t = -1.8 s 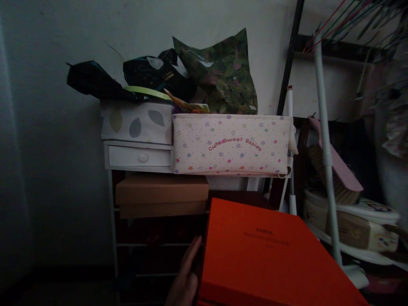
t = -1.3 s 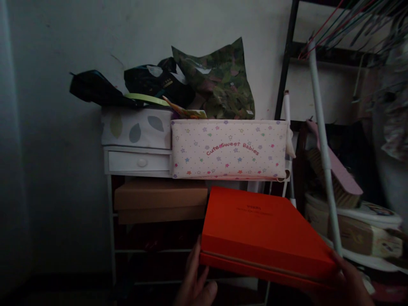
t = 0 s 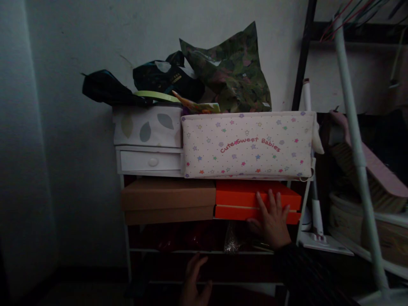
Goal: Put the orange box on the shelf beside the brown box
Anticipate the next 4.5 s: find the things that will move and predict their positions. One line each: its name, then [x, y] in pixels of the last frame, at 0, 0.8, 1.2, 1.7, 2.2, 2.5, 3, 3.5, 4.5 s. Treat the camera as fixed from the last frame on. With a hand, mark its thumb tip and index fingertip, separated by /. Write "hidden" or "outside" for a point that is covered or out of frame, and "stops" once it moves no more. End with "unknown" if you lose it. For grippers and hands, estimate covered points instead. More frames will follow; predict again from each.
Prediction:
glossy red shoe: [194, 235] [191, 235] [194, 233] [203, 229] [209, 230] stops
glossy red shoe: [168, 241] [168, 241] [168, 241] [168, 241] [168, 241] [168, 241] [169, 243] [178, 234] [192, 231]
left hand: [206, 279]/[207, 259] [192, 253]/[183, 242] [196, 249]/[185, 236] [203, 250]/[197, 229] [206, 256]/[201, 231] [190, 248]/[190, 236] [162, 249]/[160, 245] [178, 237]/[172, 228] [190, 237]/[187, 225]
right hand: [250, 216]/[258, 195] [204, 255]/[198, 232] [204, 250]/[203, 222] [204, 242]/[210, 221] [205, 240]/[216, 225] [205, 251]/[218, 231] [179, 267]/[176, 240] [181, 249]/[185, 225] [187, 247]/[198, 226]

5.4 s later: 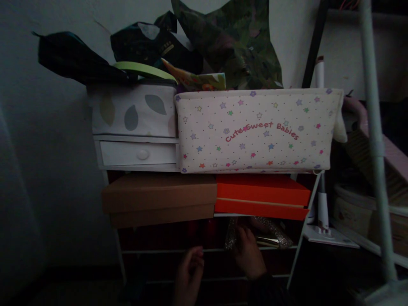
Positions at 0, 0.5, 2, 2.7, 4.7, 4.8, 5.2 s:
gold glitter high-heeled shoe: [232, 235] [230, 233] [231, 227] [227, 227] stops
gold glitter high-heeled shoe: [270, 232] [270, 232] [270, 232] [270, 232] [249, 227] [247, 228] [242, 227]
left hand: [202, 257]/[202, 250] [229, 266]/[222, 238] [231, 271]/[225, 236] [229, 267]/[221, 237] [254, 271]/[242, 238] unknown
right hand: [240, 248]/[234, 227] [240, 248]/[234, 221] [228, 230]/[237, 221] [227, 232]/[234, 220] [245, 241]/[248, 243] [244, 241]/[247, 243] [241, 241]/[243, 241]

